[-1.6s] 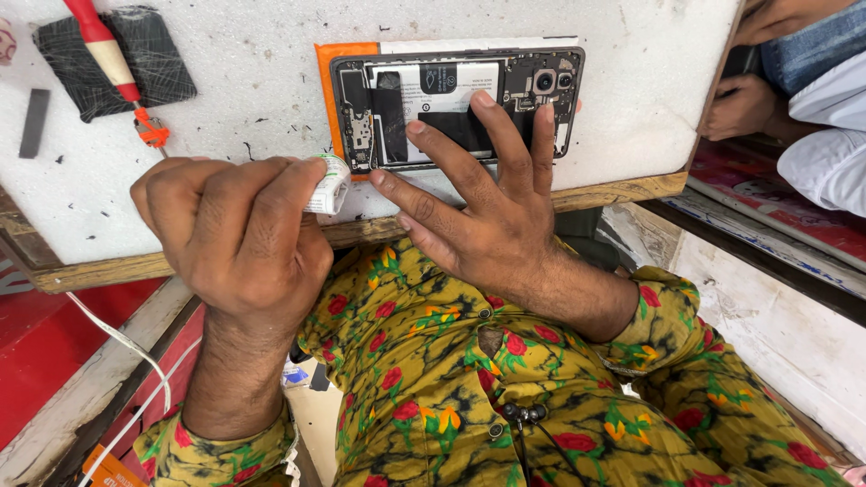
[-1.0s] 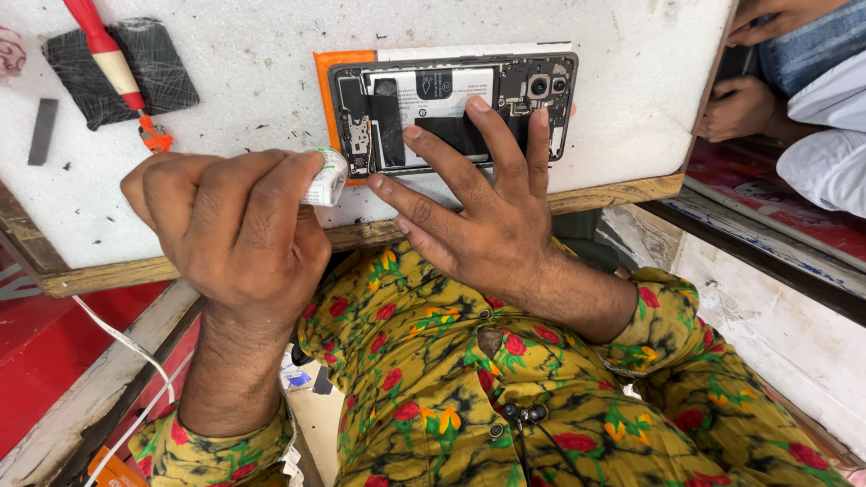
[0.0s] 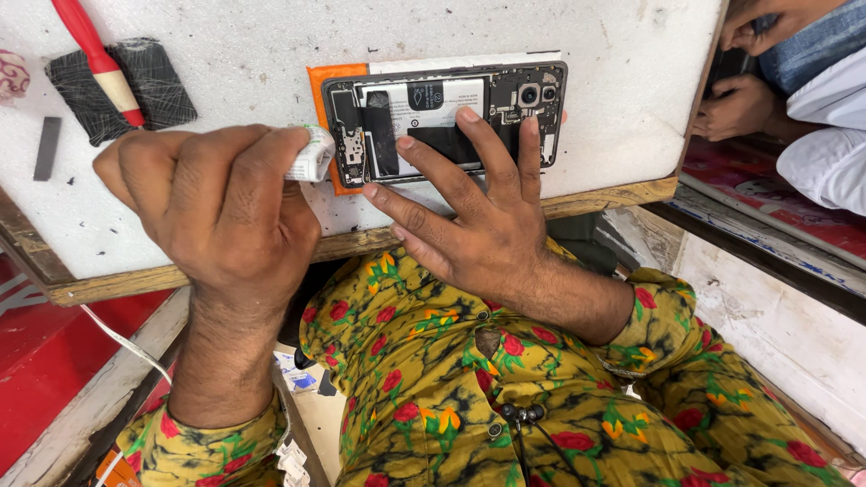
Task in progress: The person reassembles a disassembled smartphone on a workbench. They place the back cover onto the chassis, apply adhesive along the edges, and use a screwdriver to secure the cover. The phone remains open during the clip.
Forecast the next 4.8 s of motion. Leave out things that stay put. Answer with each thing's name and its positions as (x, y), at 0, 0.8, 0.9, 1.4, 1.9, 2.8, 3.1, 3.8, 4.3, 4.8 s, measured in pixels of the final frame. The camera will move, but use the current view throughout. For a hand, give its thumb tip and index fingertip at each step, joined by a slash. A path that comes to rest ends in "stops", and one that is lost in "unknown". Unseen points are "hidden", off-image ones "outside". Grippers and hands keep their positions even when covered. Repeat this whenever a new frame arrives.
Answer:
white glue tube: (310, 154) (299, 120) (298, 116) (296, 94) (318, 84) (365, 81) (392, 77) (439, 73) (473, 71) (518, 68)
left hand: (255, 170)/(293, 138) (245, 145)/(284, 106) (242, 140)/(281, 101) (235, 122)/(277, 77) (257, 113)/(306, 70) (301, 90)/(361, 59) (327, 87)/(386, 56) (380, 74)/(433, 48) (414, 74)/(464, 49) (465, 65)/(506, 48)
right hand: (410, 230)/(374, 197) (405, 231)/(374, 198) (406, 232)/(375, 199) (406, 231)/(380, 199) (431, 255)/(433, 254) (430, 239)/(475, 267) stops

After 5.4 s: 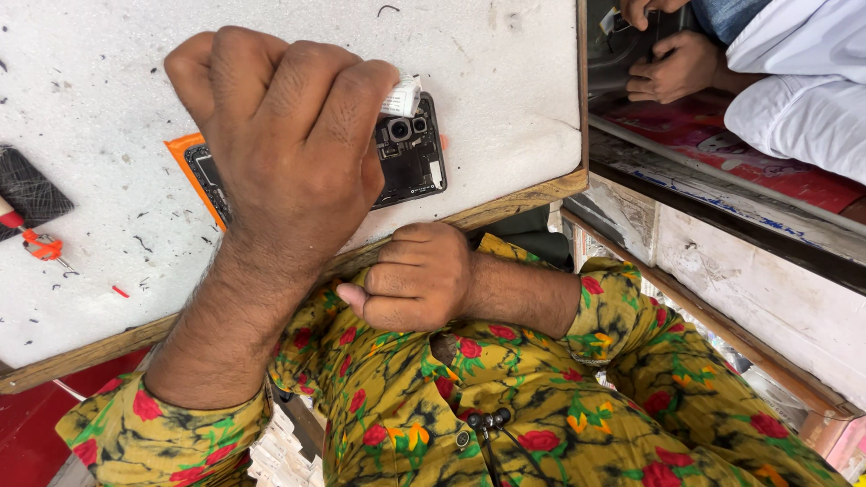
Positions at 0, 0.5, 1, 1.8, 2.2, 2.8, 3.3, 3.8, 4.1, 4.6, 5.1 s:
white glue tube: (401, 97) (429, 96) (436, 112) (447, 151) (452, 167) (460, 188) (439, 193) (414, 201) (393, 207) (365, 211) (332, 218)
left hand: (343, 103)/(376, 84) (375, 108)/(405, 79) (393, 126)/(414, 100) (416, 162)/(424, 135) (420, 161)/(429, 149) (425, 184)/(437, 172) (404, 184)/(417, 176) (374, 193)/(393, 185) (355, 204)/(372, 194) (321, 212)/(341, 203) (288, 226)/(308, 212)
right hand: (343, 279)/(394, 299) (342, 279)/(392, 296) (344, 279)/(390, 293) (353, 284)/(399, 298) (462, 341)/(463, 305) (494, 137)/(425, 133) (491, 133)/(429, 132) (502, 150)/(431, 132) (502, 149)/(431, 132) (501, 143)/(426, 134) (503, 141)/(425, 129)

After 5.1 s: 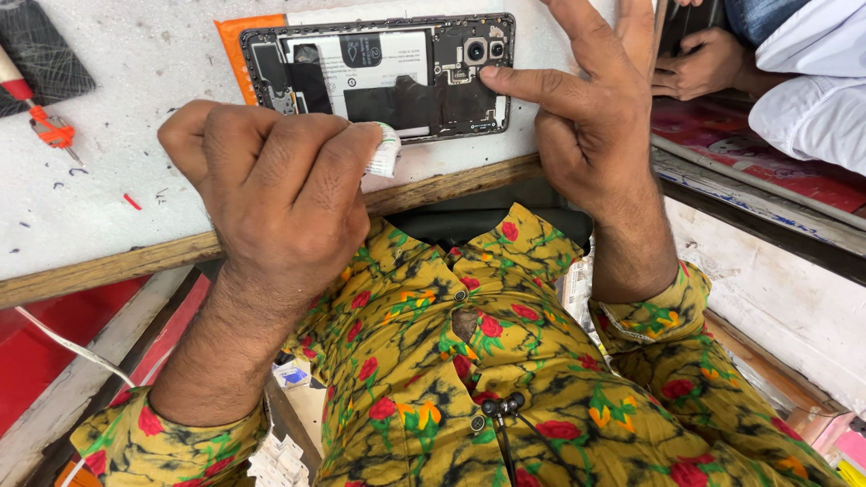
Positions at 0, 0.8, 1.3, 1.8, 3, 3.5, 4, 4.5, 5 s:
white glue tube: (382, 152) (325, 157) (293, 160) (265, 166) hidden hidden (48, 1) stops
left hand: (335, 153)/(364, 137) (274, 162)/(306, 145) (235, 170)/(273, 146) (202, 188)/(239, 149) outside outside outside (324, 70)/outside (425, 52)/outside
right hand: (564, 100)/(493, 72) (557, 100)/(491, 75) (555, 102)/(490, 77) (554, 98)/(490, 78) (489, 137)/(518, 36) (562, 94)/(594, 18) (583, 73)/outside outside outside

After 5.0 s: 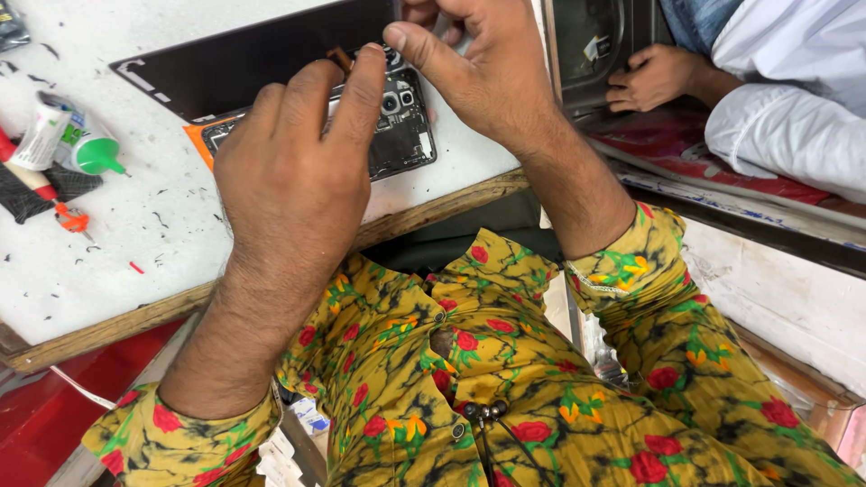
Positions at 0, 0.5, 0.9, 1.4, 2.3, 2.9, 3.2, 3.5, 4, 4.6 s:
purple Vivo phone back cover: (257, 61) (274, 72) (285, 98) (301, 119) (303, 120) (304, 121) (297, 123) (296, 128) (296, 129) (281, 127)
left hand: (340, 117)/(361, 60) (353, 118)/(374, 75) (341, 127)/(322, 119) (344, 140)/(340, 122) (355, 147)/(347, 140) (343, 152)/(354, 115) (338, 153)/(351, 119) (327, 158)/(349, 124) (330, 159)/(353, 124) (345, 155)/(352, 129)
right hand: (395, 39)/(408, 19) (409, 54)/(415, 37) (422, 76)/(412, 50) (414, 119)/(419, 99) (431, 130)/(403, 114) (441, 123)/(407, 114) (442, 132)/(397, 120) (444, 128)/(407, 119) (453, 129)/(430, 129) (455, 126)/(404, 116)

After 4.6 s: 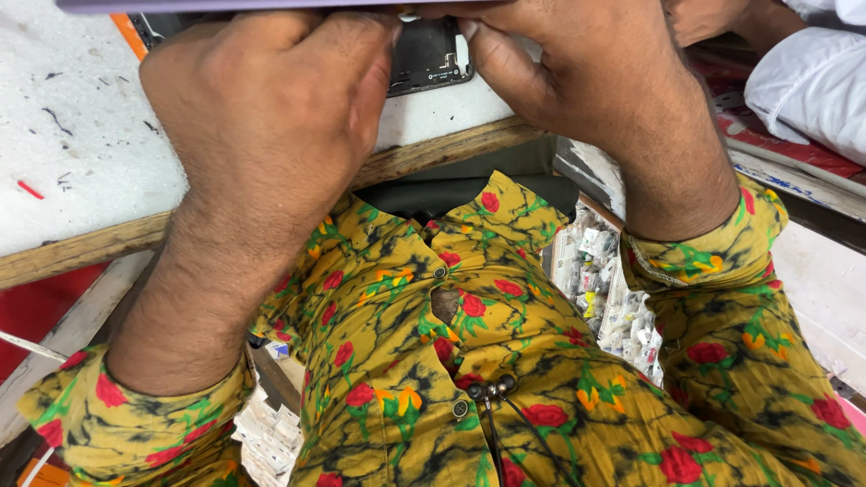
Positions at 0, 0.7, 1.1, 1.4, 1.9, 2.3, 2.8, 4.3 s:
purple Vivo phone back cover: (271, 4) (257, 9) (256, 10) (258, 11) (323, 10) (373, 9) (433, 8) (314, 2)
left hand: (362, 58)/(377, 18) (360, 50)/(377, 13) (357, 49)/(372, 20) (354, 46)/(376, 12) (347, 46)/(372, 10) (343, 52)/(380, 11) (352, 46)/(376, 10) (337, 103)/(358, 46)

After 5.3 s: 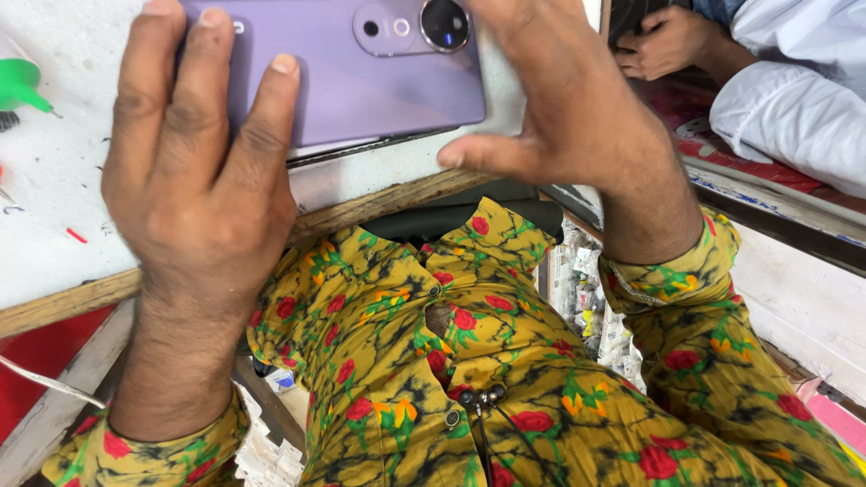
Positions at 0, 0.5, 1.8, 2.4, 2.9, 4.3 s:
purple Vivo phone back cover: (332, 70) (325, 100) (338, 28) (307, 30) stops
left hand: (261, 113)/(283, 67) (262, 130)/(278, 92) outside (368, 183)/(355, 163) (411, 118)/(417, 91) (383, 146)/(385, 86)
right hand: (467, 140)/(486, 7) (456, 153)/(421, 58) (440, 59)/(435, 5) (430, 40)/outside (435, 40)/outside (410, 66)/outside

